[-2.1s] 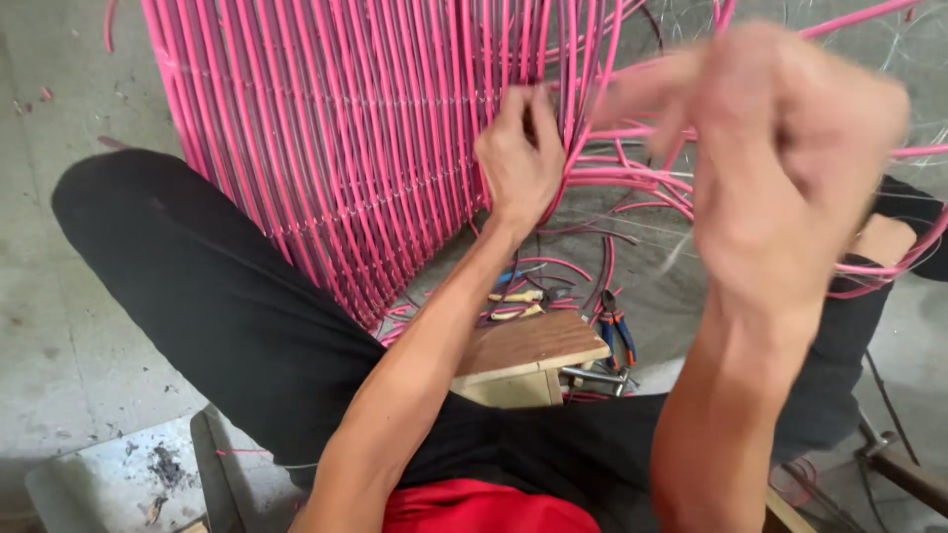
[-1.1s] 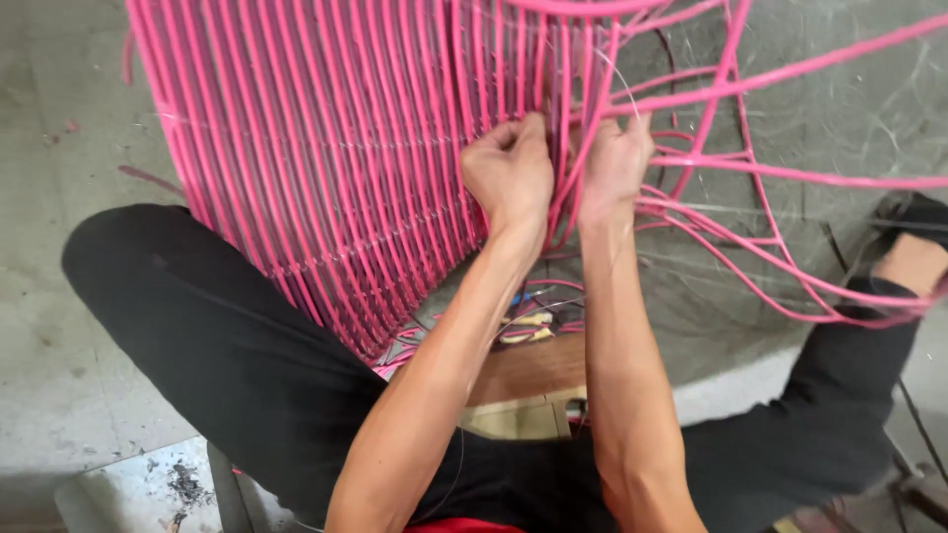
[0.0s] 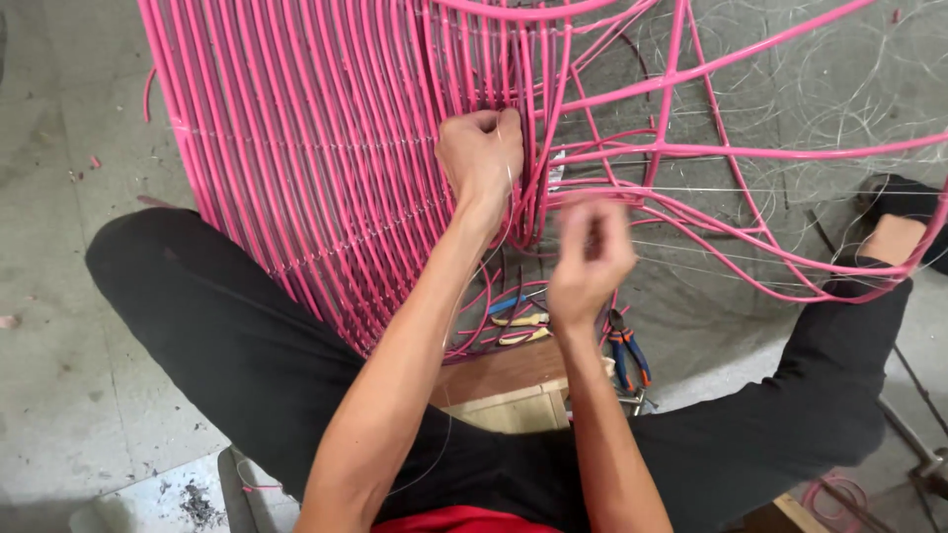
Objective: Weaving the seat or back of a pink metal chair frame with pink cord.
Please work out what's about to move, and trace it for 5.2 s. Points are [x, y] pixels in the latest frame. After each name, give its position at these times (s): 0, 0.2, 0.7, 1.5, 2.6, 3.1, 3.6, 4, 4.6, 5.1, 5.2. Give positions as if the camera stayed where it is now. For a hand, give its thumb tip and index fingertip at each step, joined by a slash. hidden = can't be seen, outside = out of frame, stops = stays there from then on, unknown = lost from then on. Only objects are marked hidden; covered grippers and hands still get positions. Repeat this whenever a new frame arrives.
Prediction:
thin clear binding line: [508, 175] [506, 199] [508, 189] [536, 130] [604, 252] [572, 226] [565, 214] [575, 230] [482, 121] [472, 111] [480, 115]
bunch of loose pink and dark cords: [536, 141] [544, 133] [561, 122] [546, 130] [541, 117] [532, 120] [534, 105] [544, 121] [537, 134] [542, 124] [549, 128]
left hand: [506, 110]/[509, 121] [514, 104]/[518, 127] [511, 99]/[518, 120] [506, 95]/[518, 106] [583, 235]/[579, 210] [528, 161]/[510, 125] [521, 140]/[515, 104] [515, 146]/[521, 111] [508, 130]/[513, 104] [514, 100]/[514, 101] [517, 101]/[516, 100]
right hand: [572, 204]/[565, 196] [503, 217]/[517, 176] [519, 180]/[544, 143] [588, 206]/[585, 215] [634, 292]/[624, 300] [631, 282]/[619, 304] [597, 285]/[594, 303] [589, 306]/[597, 314] [765, 53]/[715, 82] [618, 104]/[555, 85] [613, 97]/[548, 83]

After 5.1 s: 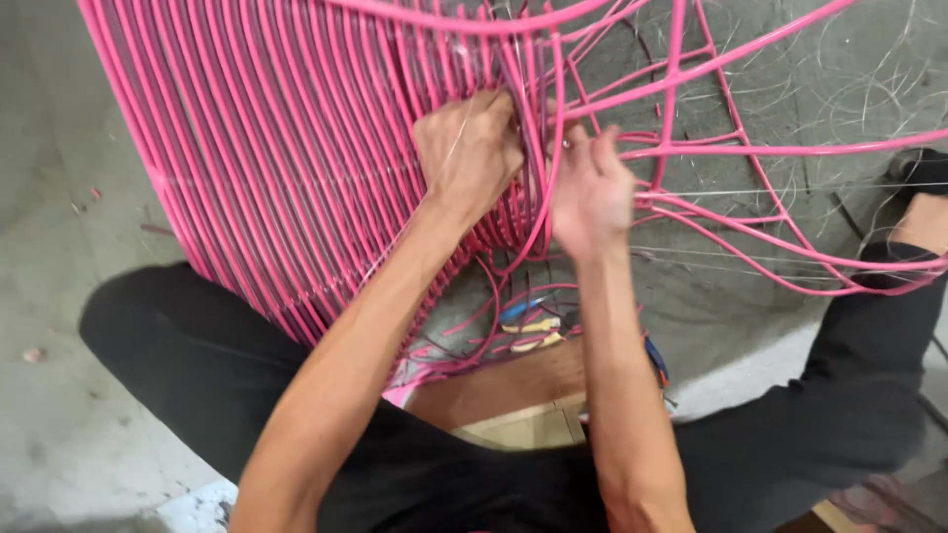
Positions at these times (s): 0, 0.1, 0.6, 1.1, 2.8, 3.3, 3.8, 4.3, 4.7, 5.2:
thin clear binding line: [459, 136] [469, 140] [447, 144] [411, 178] [550, 285] [541, 277] [553, 249] [551, 282] [546, 281] [535, 277]
bunch of loose pink and dark cords: [535, 148] [542, 152] [536, 158] [525, 146] [520, 164] [526, 145] [537, 142] [531, 144] [539, 151] [538, 150]
left hand: [504, 122]/[504, 123] [507, 122]/[505, 122] [505, 117]/[508, 117] [503, 158]/[495, 163] outside [494, 131]/[501, 118] [505, 141]/[489, 134] [497, 146]/[484, 144] [504, 148]/[512, 115] [483, 160]/[507, 116]
right hand: [619, 118]/[547, 101] [613, 109]/[540, 98] [570, 128]/[520, 122] [516, 184]/[514, 163] [600, 284]/[592, 287] [635, 284]/[605, 294] [601, 281]/[574, 295] [511, 340]/[525, 350] [510, 327]/[520, 344] [581, 267]/[570, 294]

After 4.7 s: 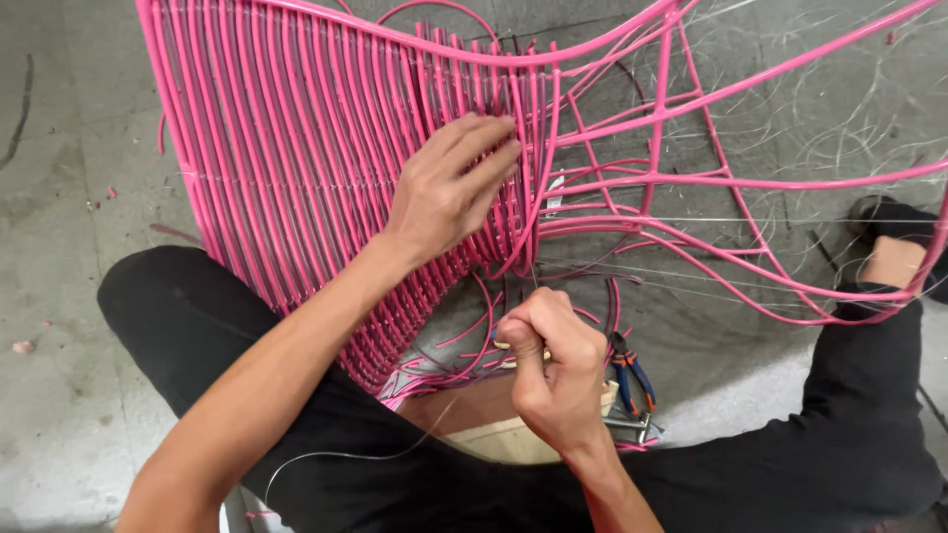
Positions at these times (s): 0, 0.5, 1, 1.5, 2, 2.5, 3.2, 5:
thin clear binding line: [535, 278] [525, 267] [529, 193] [537, 164] [522, 160] [536, 178] [551, 313] [528, 322]
left hand: [503, 167]/[511, 139] [485, 180]/[507, 143] [492, 174]/[506, 147] [525, 128]/[520, 117] [520, 130]/[513, 127] [513, 197]/[523, 176] [608, 433]/[609, 427] outside
right hand: [502, 317]/[510, 333] [563, 258]/[554, 285] [567, 137]/[549, 163] [634, 140]/[556, 134] [532, 151]/[517, 145] [548, 204]/[539, 187] [574, 241]/[544, 231] [567, 319]/[546, 313]

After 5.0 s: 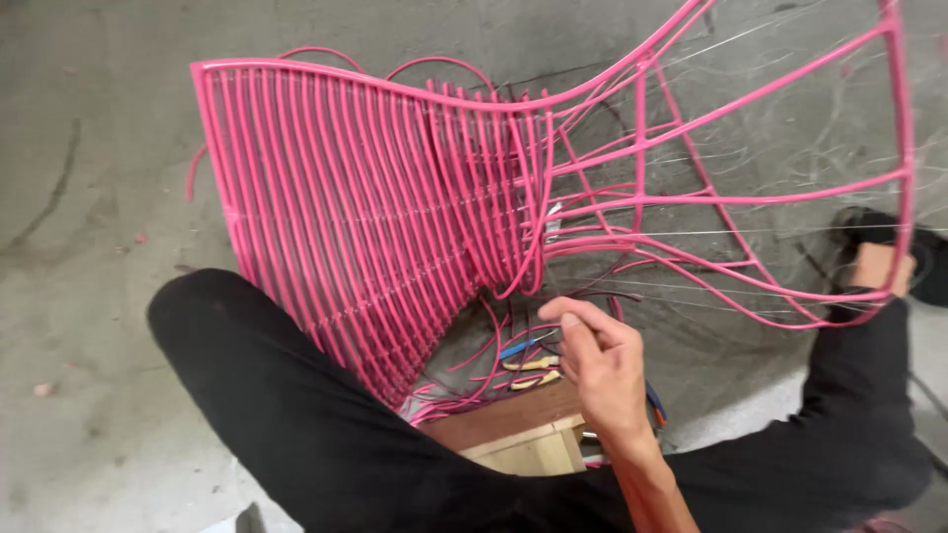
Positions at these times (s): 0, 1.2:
thin clear binding line: [536, 311] [511, 162]
bunch of loose pink and dark cords: [533, 192] [534, 216]
left hand: outside/[146, 489] [509, 165]/[524, 185]
right hand: [569, 315]/[550, 310] [517, 124]/[515, 151]

